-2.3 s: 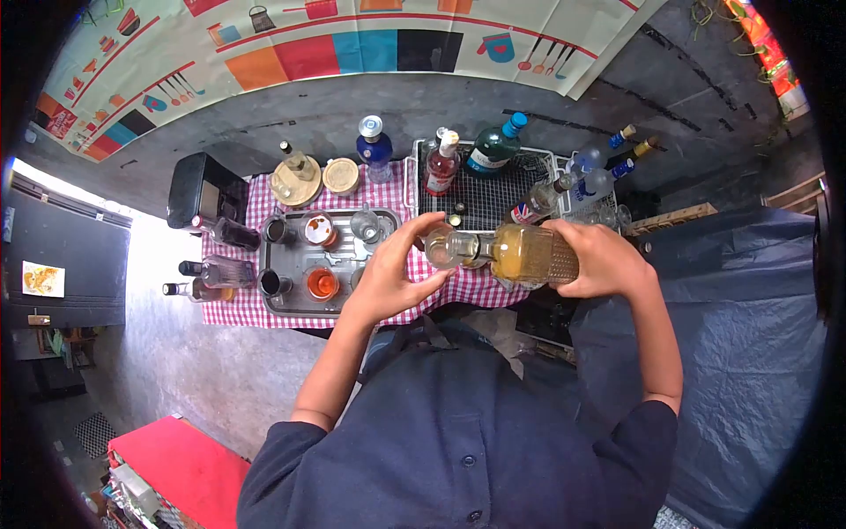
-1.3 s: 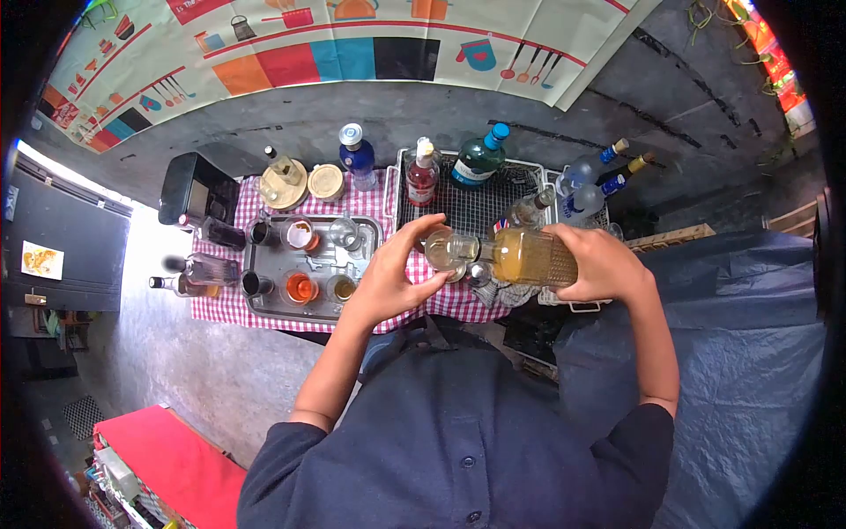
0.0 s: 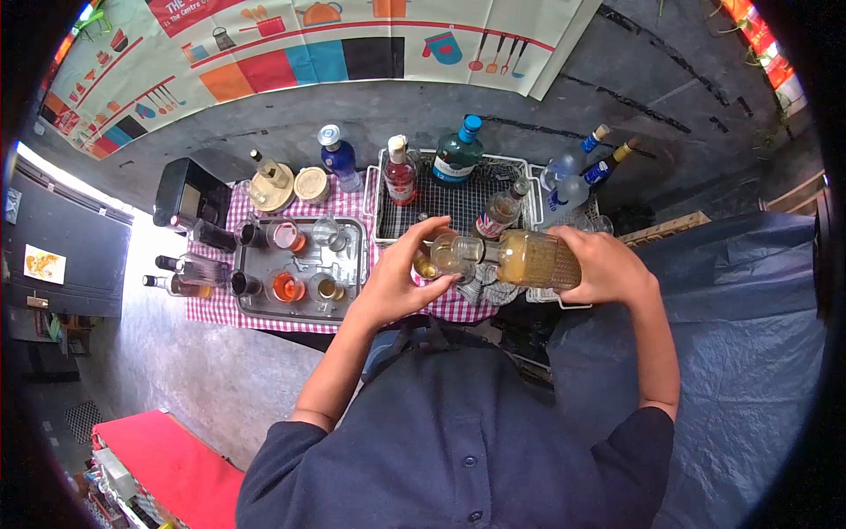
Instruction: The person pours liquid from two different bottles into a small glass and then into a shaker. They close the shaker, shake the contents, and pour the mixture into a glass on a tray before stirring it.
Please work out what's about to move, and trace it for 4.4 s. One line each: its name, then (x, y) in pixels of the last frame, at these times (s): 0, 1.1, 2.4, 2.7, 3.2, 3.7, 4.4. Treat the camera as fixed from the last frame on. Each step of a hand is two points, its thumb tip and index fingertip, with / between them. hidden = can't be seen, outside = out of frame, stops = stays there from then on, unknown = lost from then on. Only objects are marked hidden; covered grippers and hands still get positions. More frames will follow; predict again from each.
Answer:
square textured glass bottle of amber liquor: hidden (514, 254) (511, 252) (515, 251) (520, 262) (499, 257) (372, 254)
small clear measuring glass: (446, 251) (409, 263) (424, 263) (425, 262) (414, 264) (385, 252) (289, 265)
left hand: (454, 279)/(447, 217) (420, 280)/(401, 233) (431, 278)/(416, 247) (431, 274)/(419, 242) (423, 277)/(410, 242) (397, 265)/(381, 224) (303, 282)/(286, 232)

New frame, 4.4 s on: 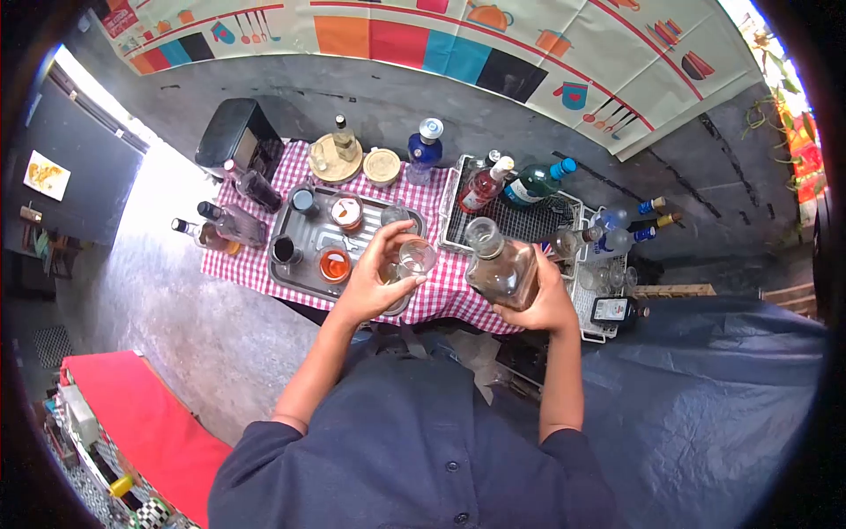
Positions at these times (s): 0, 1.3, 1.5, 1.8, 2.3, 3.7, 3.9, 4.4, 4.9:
square textured glass bottle of amber liquor: (501, 270) (438, 300) (430, 299) (428, 299) (440, 302) (449, 302) (459, 298) (503, 283) (535, 274)
small clear measuring glass: (410, 259) (344, 287) (342, 291) (344, 290) (354, 288) (364, 287) (376, 281) (423, 268) (464, 258)
left hand: (424, 281)/(411, 224) (349, 310)/(351, 262) (347, 313)/(350, 267) (350, 315)/(353, 267) (358, 313)/(357, 263) (368, 314)/(365, 258) (378, 307)/(376, 253) (421, 293)/(421, 235) (460, 281)/(463, 223)
right hand: (496, 311)/(507, 249) (464, 339)/(460, 280) (455, 335)/(452, 276) (456, 334)/(449, 276) (465, 339)/(462, 282) (479, 340)/(474, 281) (488, 335)/(485, 277) (529, 315)/(527, 263) (560, 307)/(559, 257)

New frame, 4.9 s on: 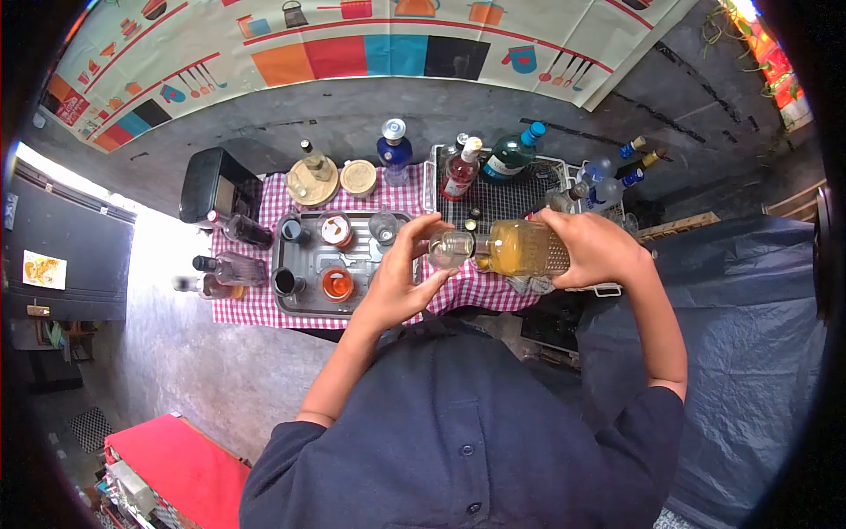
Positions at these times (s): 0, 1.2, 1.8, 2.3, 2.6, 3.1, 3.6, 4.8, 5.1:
square textured glass bottle of amber liquor: (524, 247) (579, 239) (577, 241) (542, 215) (512, 190) (506, 189) (514, 206) stops
small clear measuring glass: (447, 250) (518, 236) (528, 249) (499, 256) (475, 264) (466, 264) (482, 256) (490, 257) (489, 259)
left hand: (450, 273)/(437, 216) (521, 261)/(511, 203) (532, 271)/(520, 217) (507, 273)/(486, 230) (486, 280)/(460, 243) (479, 279)/(451, 244) (492, 272)/(469, 233) (497, 270)/(487, 238) (496, 269)/(484, 238)
right hand: (557, 274)/(542, 225) (601, 268)/(590, 220) (577, 271)/(579, 224) (537, 244)/(542, 200) (505, 214)/(514, 177) (493, 210)/(505, 186) (503, 225)/(518, 201) (517, 279)/(534, 255) (516, 279)/(533, 255)

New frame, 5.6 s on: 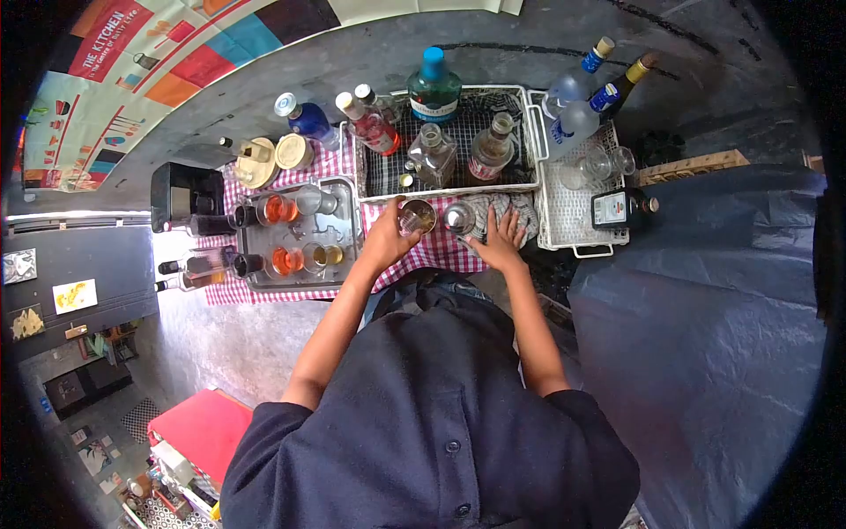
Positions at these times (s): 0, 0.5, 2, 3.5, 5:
small clear measuring glass: (410, 220) (407, 222) (379, 225) hidden (341, 246)
steel cocktail shaker cup: (419, 216) (419, 216) (419, 216) (364, 238) (185, 308)
domed steel shaker lid: (459, 217) (459, 217) (459, 217) (447, 235) (195, 271)
left hand: (418, 233)/(402, 198) (412, 235)/(397, 197) (395, 244)/(372, 210) (385, 266)/(344, 209) (199, 331)/(179, 277)

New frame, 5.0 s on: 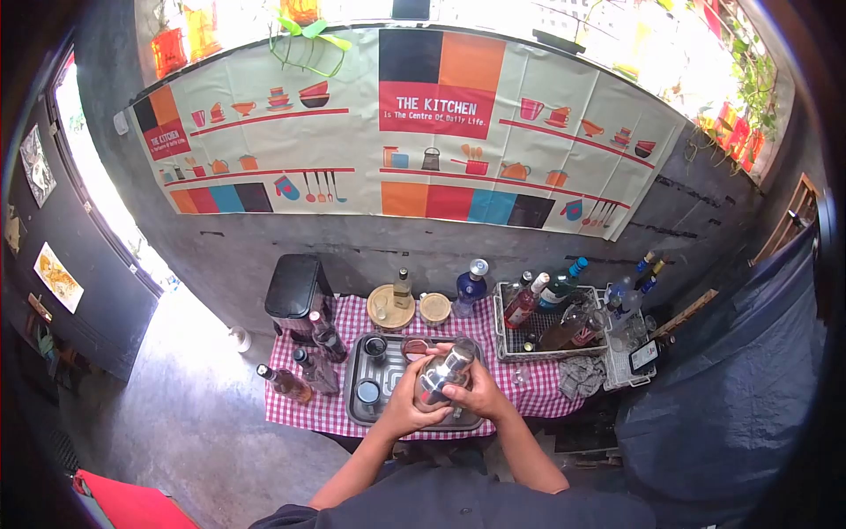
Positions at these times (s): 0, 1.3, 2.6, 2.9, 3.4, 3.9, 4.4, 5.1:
steel cocktail shaker cup: (434, 389) (436, 337) (446, 353) (454, 373) (471, 350) (470, 345) (460, 363) (487, 350)
domed steel shaker lid: (457, 357) (457, 309) (444, 334) (455, 355) (468, 329) (467, 324) (457, 337) (484, 325)
left hand: (452, 412)/(433, 358) (459, 360)/(430, 300) (474, 359)/(458, 317) (478, 387)/(475, 339) (494, 364)/(480, 307) (492, 356)/(488, 318) (471, 379)/(484, 334) (488, 364)/(480, 329)
right hand: (442, 390)/(441, 347) (447, 334)/(445, 302) (423, 381)/(465, 328) (427, 393)/(464, 341) (447, 373)/(478, 325) (442, 369)/(485, 326) (432, 392)/(461, 334) (471, 375)/(497, 323)

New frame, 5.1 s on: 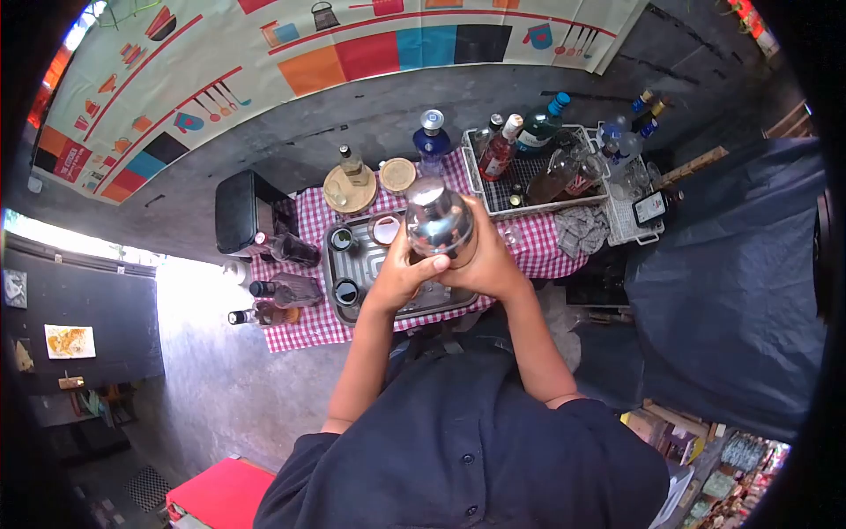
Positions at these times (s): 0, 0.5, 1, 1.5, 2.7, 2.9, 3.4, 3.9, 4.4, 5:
steel cocktail shaker cup: (443, 239) (541, 234) (564, 218) (565, 240) (528, 238) (528, 230) (553, 219) (540, 216) (539, 217) (535, 223)
domed steel shaker lid: (432, 206) (539, 199) (563, 186) (569, 215) (543, 187) (545, 188) (573, 182) (556, 184) (566, 186) (562, 189)
left hand: (445, 261)/(434, 208) (533, 230)/(510, 202) (560, 226)/(544, 212) (529, 231)/(552, 213) (517, 276)/(502, 230) (534, 250)/(505, 229) (536, 228)/(535, 215) (508, 223)/(522, 212) (513, 221)/(525, 224) (511, 221)/(524, 222)
right hand: (429, 275)/(453, 198) (535, 261)/(544, 178) (571, 188)/(557, 175) (565, 257)/(580, 233) (525, 243)/(553, 160) (550, 213)/(551, 168) (561, 207)/(580, 166) (542, 225)/(569, 167) (559, 196)/(570, 178) (559, 199)/(563, 182)

